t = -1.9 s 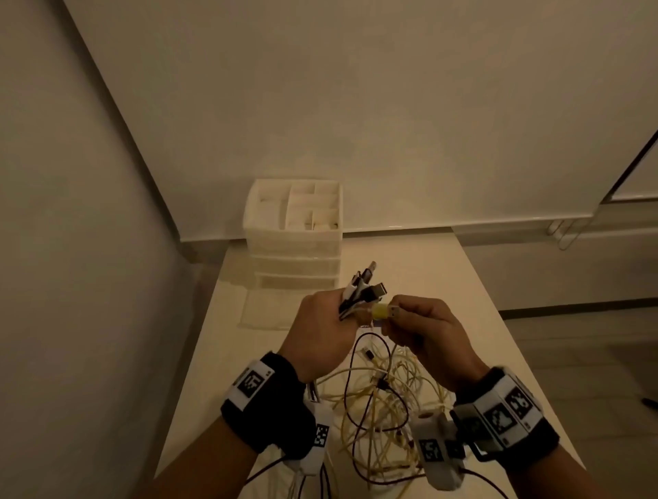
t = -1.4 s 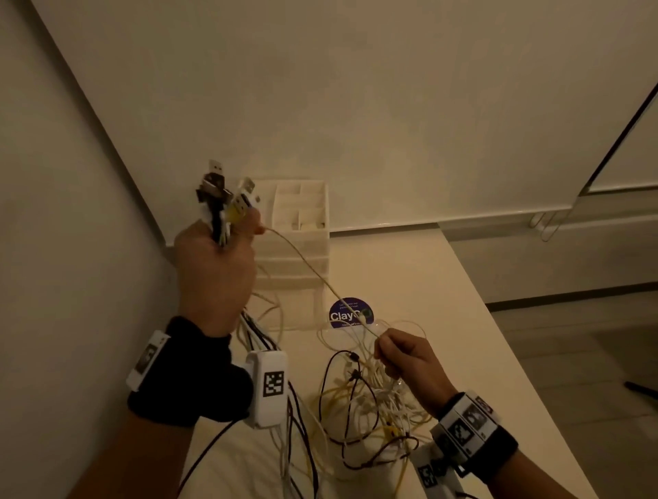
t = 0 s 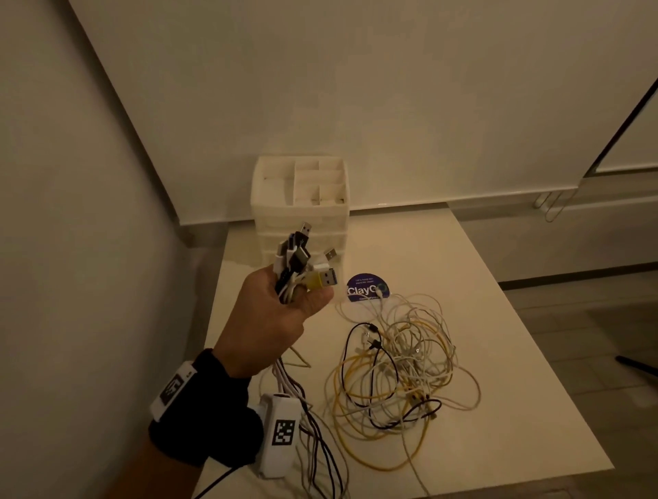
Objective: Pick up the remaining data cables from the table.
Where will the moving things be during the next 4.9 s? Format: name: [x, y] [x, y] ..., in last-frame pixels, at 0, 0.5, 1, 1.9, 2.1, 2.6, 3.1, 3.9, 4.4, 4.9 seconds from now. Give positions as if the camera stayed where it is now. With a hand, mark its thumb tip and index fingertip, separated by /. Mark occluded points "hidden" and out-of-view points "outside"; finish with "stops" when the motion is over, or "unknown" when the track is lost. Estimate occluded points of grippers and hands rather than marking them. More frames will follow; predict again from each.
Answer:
bundle of data cables: [296, 273] [298, 301] [290, 325] [292, 289] [310, 271] [294, 252] [361, 243] [275, 176] [385, 272] [374, 235]
white cable with yellow plug: [319, 278] [309, 307] [289, 332] [287, 276] [322, 239] [313, 232] [304, 204] [288, 152] hidden hidden
black data cable: [375, 376] [375, 376] [375, 376] [375, 376] [374, 376] [378, 357] [383, 317] [346, 305] [406, 345] [387, 294]
tangle of white cables: [413, 350] [413, 350] [413, 350] [413, 350] [413, 350] [413, 350] [413, 350] [414, 333] [427, 346] [413, 337]
left hand: [336, 287]/[324, 290] [321, 308]/[295, 342] [323, 349]/[293, 393] [303, 293]/[317, 301] [314, 270]/[326, 291] [301, 251]/[310, 272] [395, 242]/[382, 260] [285, 176]/[291, 212] [401, 282]/[399, 291] [396, 237]/[397, 247]

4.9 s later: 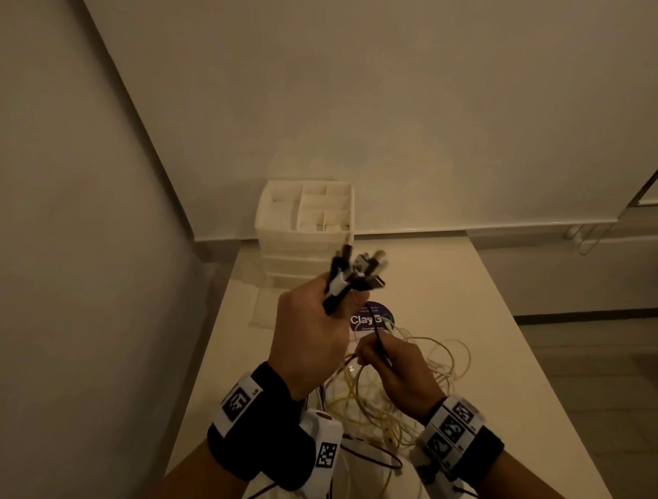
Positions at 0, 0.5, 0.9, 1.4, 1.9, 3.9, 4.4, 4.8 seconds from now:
bundle of data cables: [345, 281] [287, 267] [372, 310] [321, 271] [265, 265] hidden [243, 339] [258, 326]
white cable with yellow plug: hidden hidden hidden hidden hidden hidden [281, 322] [302, 307]
black data cable: [377, 334] [391, 298] [338, 264] [348, 307] [323, 333] hidden outside outside
tangle of white cables: [401, 386] [402, 402] [406, 413] [406, 405] [391, 401] [381, 414] stops
left hand: [369, 284]/[369, 296] [309, 271]/[309, 260] [377, 318]/[380, 323] [343, 274]/[338, 262] [290, 261]/[281, 238] unknown
right hand: [365, 346]/[360, 355] [382, 337]/[370, 345] [370, 334]/[362, 353] [373, 344]/[362, 356] [388, 350]/[380, 361] unknown

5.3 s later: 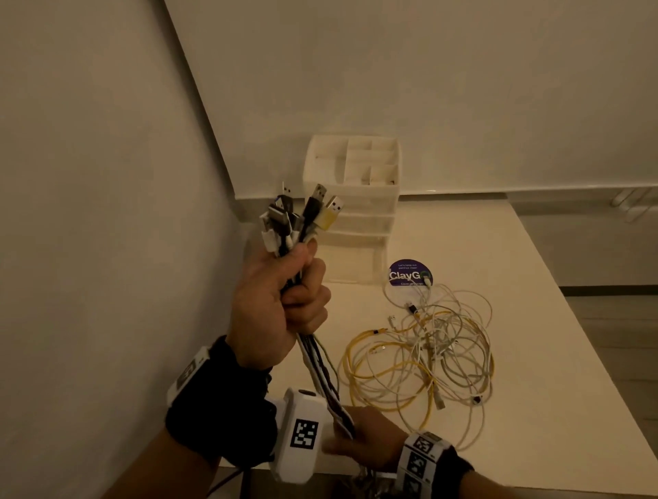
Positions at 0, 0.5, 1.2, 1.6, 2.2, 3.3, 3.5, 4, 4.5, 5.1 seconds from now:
bundle of data cables: [294, 237] [258, 235] [303, 232] [346, 214] [378, 194] [404, 200] [333, 153] [454, 246] [345, 158] [327, 203]
white cable with yellow plug: [328, 215] [287, 217] [326, 218] [371, 210] [395, 187] [434, 196] [361, 145] [369, 148] [378, 152] [354, 197]
black data cable: [319, 370] [294, 368] hidden hidden hidden hidden hidden hidden hidden hidden
yellow data cable: [386, 370] [370, 343] [382, 301] [414, 261] [403, 284] [447, 239] [410, 228] [468, 264] [420, 231] [413, 252]
left hand: [319, 244]/[299, 271] [267, 246]/[253, 273] [309, 238]/[300, 260] [354, 215]/[361, 237] [379, 198]/[395, 229] [426, 205]/[421, 232] [352, 162]/[360, 188] [469, 256]/[474, 252] [370, 150]/[365, 182] [343, 206]/[341, 228]
right hand: [319, 445]/[342, 441] [333, 365]/[340, 354] [389, 309]/[385, 312] [425, 294]/[413, 259] [424, 308]/[413, 293] [472, 262]/[468, 299] [478, 293]/[471, 322] [472, 269]/[482, 298] [477, 289]/[470, 315] [501, 324]/[494, 349]

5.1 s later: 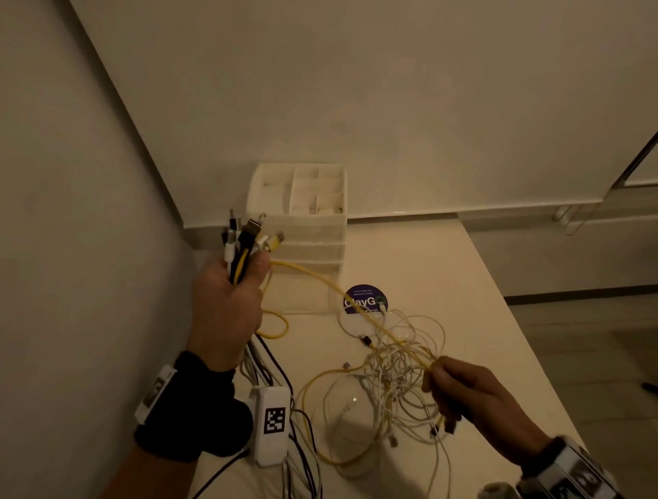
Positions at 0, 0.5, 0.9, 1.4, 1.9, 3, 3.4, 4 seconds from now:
bundle of data cables: [244, 250] [208, 270] [187, 281] [258, 335] [293, 318] [294, 313] [300, 296] [314, 269]
white cable with yellow plug: [273, 242] [246, 264] [222, 268] [300, 321] [341, 304] [333, 298] [333, 282] [346, 257]
yellow data cable: [344, 294] [248, 379] [236, 438] [249, 490] outside [345, 476] [349, 446] [345, 411]
white data cable: hidden hidden hidden hidden hidden [394, 441] [394, 419] [391, 308]
yellow cable with black plugs: hidden [441, 381] [441, 381] [441, 381] [441, 381] [441, 381] [441, 381] [403, 392]
tangle of white cables: [401, 379] [401, 379] [401, 379] [401, 379] [401, 379] [401, 379] [401, 379] [392, 362]
left hand: [261, 253]/[261, 276] [211, 281]/[233, 297] [192, 293]/[197, 323] [245, 381]/[254, 402] [280, 387]/[298, 423] [304, 328]/[308, 364] [310, 312]/[312, 343] [326, 282]/[319, 314]

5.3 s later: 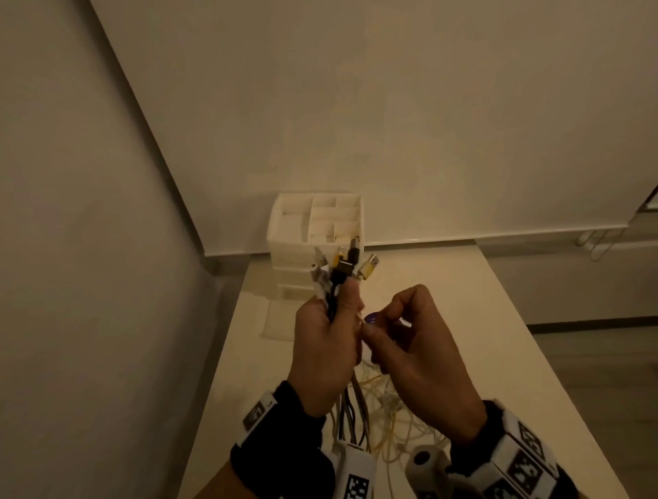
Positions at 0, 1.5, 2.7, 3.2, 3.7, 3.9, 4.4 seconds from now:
bundle of data cables: [337, 280] [308, 248] [412, 310] [405, 304] [345, 264] [413, 312] [421, 326]
white cable with yellow plug: [367, 268] [350, 234] hidden hidden hidden hidden hidden
white data cable: [361, 321] [368, 308] [360, 266] [407, 344] [400, 318] [415, 346] [419, 352]
yellow cable with black plugs: hidden [417, 433] [419, 431] [428, 428] [425, 431] [428, 428] [438, 427]
tangle of white cables: hidden [389, 388] [419, 400] [408, 398] [412, 392] [421, 403] [425, 405]
left hand: [351, 281]/[364, 323] [339, 251]/[330, 293] [424, 323]/[426, 310] [397, 314]/[408, 305] [367, 271]/[366, 265] [418, 325]/[424, 314] [411, 335]/[415, 335]
right hand: [364, 325]/[384, 324] [396, 366]/[395, 375] [419, 339]/[408, 352] [406, 351]/[403, 358] [421, 360]/[418, 376] [413, 356]/[406, 373] [420, 355]/[413, 370]

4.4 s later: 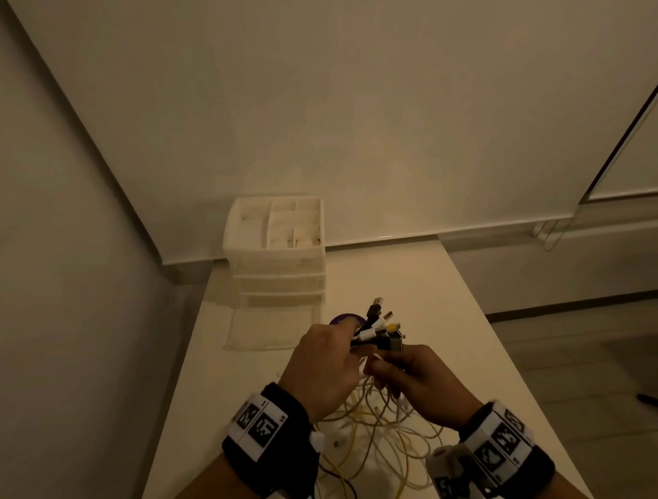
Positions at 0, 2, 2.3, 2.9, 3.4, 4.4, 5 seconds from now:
bundle of data cables: [372, 332] [249, 334] [286, 378] [236, 357] [179, 382] [281, 318] [282, 305]
white cable with yellow plug: hidden [291, 326] [330, 375] [283, 333] [218, 359] [302, 307] [308, 294]
white data cable: [372, 358] outside outside outside outside hidden hidden
yellow cable with black plugs: [386, 437] outside outside outside outside [312, 329] [308, 357]
left hand: [363, 342]/[366, 342] [257, 349]/[243, 392] [287, 418]/[274, 458] [207, 434]/[234, 461] [193, 398]/[201, 421] [290, 322]/[299, 351] [293, 305]/[312, 341]
right hand: [375, 361]/[367, 377] outside/[403, 478] outside outside outside [316, 352]/[318, 351] [313, 369]/[325, 374]

